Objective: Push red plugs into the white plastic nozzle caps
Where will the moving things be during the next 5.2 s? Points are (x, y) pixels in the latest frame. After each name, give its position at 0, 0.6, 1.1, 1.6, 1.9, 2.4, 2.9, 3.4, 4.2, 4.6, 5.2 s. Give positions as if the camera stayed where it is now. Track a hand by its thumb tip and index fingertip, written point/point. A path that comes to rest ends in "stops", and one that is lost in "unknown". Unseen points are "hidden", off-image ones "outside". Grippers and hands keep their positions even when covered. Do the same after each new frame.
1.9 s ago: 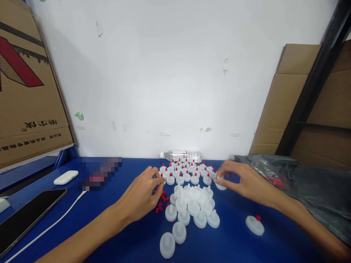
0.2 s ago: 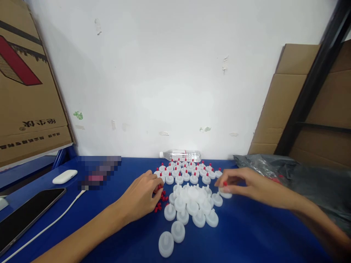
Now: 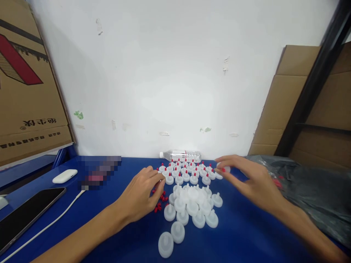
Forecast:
white plastic nozzle cap: (224, 168) (220, 171) (216, 174) (228, 207) (224, 215) stops
white plastic nozzle cap: (219, 175) (219, 175) (219, 175) (219, 175) (219, 175) (219, 175) (219, 173) (222, 167) (217, 166) (184, 204) (216, 170)
small red plug: (223, 170) (177, 207) hidden hidden hidden hidden hidden hidden hidden hidden hidden
small red plug: (220, 170) (220, 170) (220, 170) (220, 170) (220, 170) (220, 170) (221, 168) (219, 165) (215, 159) (181, 196) hidden
left hand: (163, 182)/(165, 188) (179, 208)/(178, 216) (158, 176)/(152, 195) (161, 184)/(162, 188) (161, 183)/(163, 186) (161, 186)/(163, 189) (162, 189)/(164, 191) (163, 206)/(159, 210) (167, 195)/(164, 203) (176, 205)/(181, 200) (155, 178)/(153, 192)
right hand: (222, 173)/(218, 171) (191, 213)/(180, 201) (216, 176)/(208, 172) (222, 203)/(226, 204) (225, 214)/(223, 212) (224, 170)/(223, 175) (219, 176)/(215, 169) (221, 165)/(219, 167) (217, 169)/(213, 168) (189, 213)/(192, 214) (217, 172)/(210, 162)

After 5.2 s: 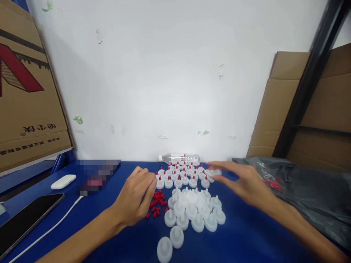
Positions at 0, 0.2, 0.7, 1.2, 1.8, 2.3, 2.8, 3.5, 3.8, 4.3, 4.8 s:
white plastic nozzle cap: (214, 173) (216, 184) (230, 212) (221, 204) (221, 210) (215, 203) (216, 203) (218, 209) (217, 209) stops
left hand: (154, 183)/(152, 197) (158, 184)/(155, 197) (159, 188)/(156, 202) (161, 190)/(158, 203) (162, 190)/(159, 203) (162, 191)/(160, 203) (163, 191)/(160, 204) (162, 192)/(160, 206) (163, 192)/(161, 205) (163, 193)/(159, 206) (165, 193)/(163, 199)
right hand: (215, 175)/(207, 165) (215, 182)/(212, 182) (221, 208)/(221, 207) (216, 199)/(217, 198) (214, 205)/(214, 203) (213, 199)/(214, 199) (214, 200)/(216, 200) (216, 208)/(219, 206) (214, 208)/(218, 206) (222, 192)/(241, 207) (221, 176)/(226, 193)

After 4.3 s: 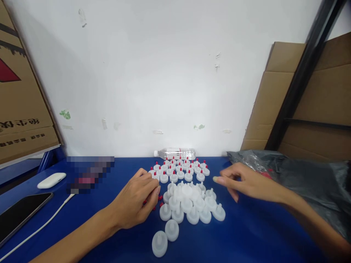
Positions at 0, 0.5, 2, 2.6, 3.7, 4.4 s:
white plastic nozzle cap: (201, 177) (201, 177) (201, 170) (208, 187) stops
left hand: (157, 188)/(153, 202) (159, 188)/(157, 194) (149, 179)/(145, 196) (151, 177)/(145, 191) (159, 190)/(159, 194) (157, 184)/(163, 183)
right hand: (216, 185)/(235, 199) (216, 170)/(221, 186) (199, 173)/(196, 175) (210, 174)/(205, 182) (208, 171)/(201, 164) (206, 173)/(204, 167)

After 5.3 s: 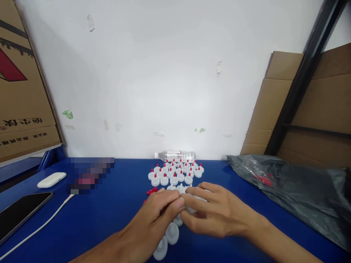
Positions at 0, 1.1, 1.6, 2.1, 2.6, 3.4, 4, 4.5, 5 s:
white plastic nozzle cap: hidden (213, 169) (209, 187) (208, 190) stops
white plastic nozzle cap: (198, 173) (198, 173) (198, 173) (198, 173) (198, 173) (198, 174) (190, 192) (212, 173) (211, 172)
small red plug: (199, 168) (199, 168) (199, 168) (199, 168) (199, 168) (200, 168) (185, 188) hidden hidden
left hand: (183, 200)/(174, 223) (157, 181)/(153, 192) (157, 180)/(153, 192) (157, 182)/(153, 194) (158, 181)/(154, 193) (160, 195)/(160, 202) (170, 199)/(175, 191) (158, 189)/(155, 204) (157, 183)/(153, 196)
right hand: (190, 208)/(181, 216) (215, 167)/(207, 167) (208, 183)/(206, 181) (206, 187)/(203, 184) (205, 190)/(204, 189) (206, 175)/(196, 171) (196, 199)/(197, 199) (211, 180)/(207, 177) (210, 173)/(205, 165)

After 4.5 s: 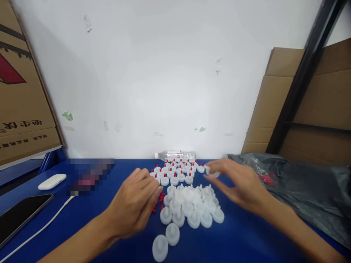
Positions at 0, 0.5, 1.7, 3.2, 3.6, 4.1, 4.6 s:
white plastic nozzle cap: (212, 172) (211, 171) (210, 187) (205, 195) stops
white plastic nozzle cap: (201, 169) (201, 169) (201, 169) (201, 169) (201, 169) (201, 169) (211, 166)
left hand: (157, 189)/(154, 204) (157, 183)/(152, 196) (161, 186)/(163, 191) (162, 187)/(164, 191) (161, 188)/(166, 188) (162, 193)/(165, 197) (161, 188)/(162, 195)
right hand: (211, 180)/(207, 177) (210, 173)/(205, 165) (208, 183)/(207, 182) (204, 191)/(205, 190) (207, 178)/(204, 179) (205, 176)/(198, 168) (208, 169)/(208, 165)

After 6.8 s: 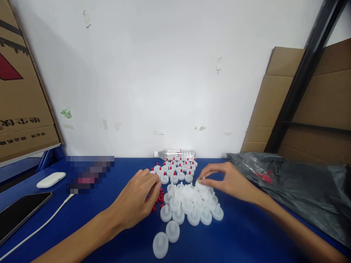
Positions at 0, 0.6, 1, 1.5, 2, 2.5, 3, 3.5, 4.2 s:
right hand: (202, 181)/(200, 181) (201, 186)/(199, 185) (201, 185)/(199, 184) (201, 186)/(199, 185) (202, 187)/(201, 186) (202, 187)/(201, 185) (201, 189)/(199, 187) (204, 169)/(211, 185) (202, 174)/(189, 173)

